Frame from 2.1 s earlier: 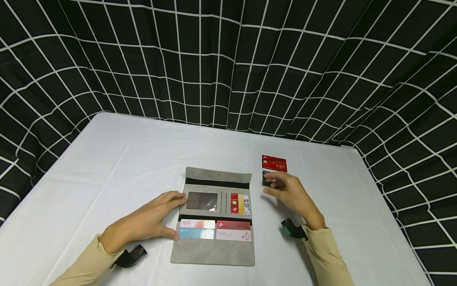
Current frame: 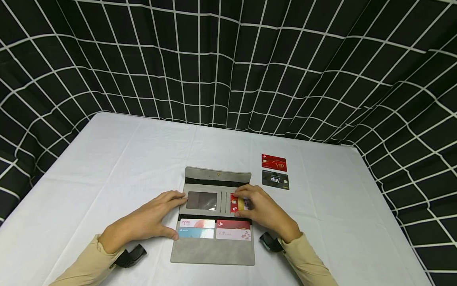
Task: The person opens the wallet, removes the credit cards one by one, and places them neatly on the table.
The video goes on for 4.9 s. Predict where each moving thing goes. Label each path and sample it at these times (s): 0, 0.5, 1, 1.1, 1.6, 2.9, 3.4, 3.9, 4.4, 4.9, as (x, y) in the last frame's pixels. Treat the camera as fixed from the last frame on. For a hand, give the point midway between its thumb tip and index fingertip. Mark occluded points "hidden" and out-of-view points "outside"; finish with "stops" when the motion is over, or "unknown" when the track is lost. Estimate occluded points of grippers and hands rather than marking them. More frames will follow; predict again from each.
red VIP card with gold lettering: (234, 203) (234, 203) (234, 203) (234, 203) (235, 204) (239, 203) (240, 203) (240, 203) (242, 203) (244, 204)
right hand: (238, 205) (238, 206) (239, 207) (239, 208) (240, 208) (245, 203) (246, 204) (246, 201) (248, 203) (252, 202)

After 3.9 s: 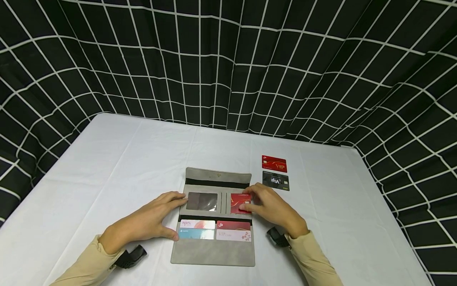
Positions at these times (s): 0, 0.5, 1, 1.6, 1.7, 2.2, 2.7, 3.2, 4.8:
red VIP card with gold lettering: (241, 203) (242, 204) (244, 205) (252, 202) (253, 202) (264, 198) (275, 197) stops
right hand: (246, 202) (248, 204) (252, 203) (262, 199) (263, 199) (275, 195) (286, 195) stops

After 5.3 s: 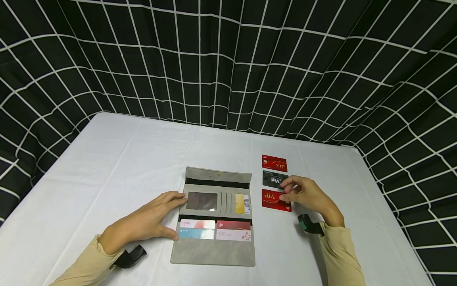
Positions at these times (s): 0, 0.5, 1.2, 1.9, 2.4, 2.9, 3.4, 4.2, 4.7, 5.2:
right hand: (285, 193) (277, 189) (261, 195) (247, 203) (245, 207) (245, 208) (246, 208) (250, 206) stops

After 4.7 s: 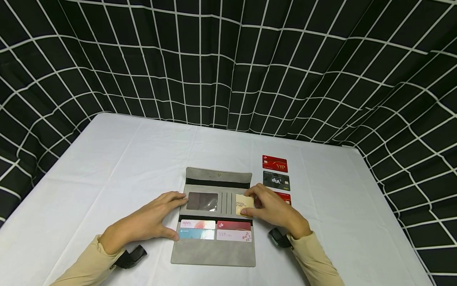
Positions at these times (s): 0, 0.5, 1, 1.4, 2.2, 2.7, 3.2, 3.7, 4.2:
yellow-gold card: (245, 205) (246, 206) (246, 206) (246, 204) (249, 204) (252, 203) (254, 201) (263, 193) (271, 188)
right hand: (248, 206) (250, 205) (251, 206) (251, 201) (255, 202) (260, 200) (264, 197) (272, 189) (280, 183)

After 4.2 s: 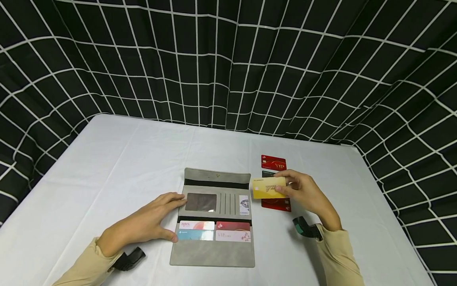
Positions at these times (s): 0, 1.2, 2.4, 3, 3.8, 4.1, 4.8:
yellow-gold card: (270, 188) (293, 179) (307, 169) (305, 167) stops
right hand: (279, 183) (303, 174) (318, 164) (316, 163) stops

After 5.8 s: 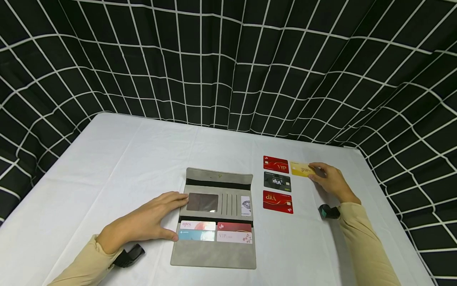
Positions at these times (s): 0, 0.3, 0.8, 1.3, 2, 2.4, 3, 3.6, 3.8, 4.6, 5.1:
right hand: (314, 170) (314, 169) (313, 170) (306, 174) (294, 180) (284, 184) (276, 188) (266, 194) (262, 196) (251, 207) (249, 208)

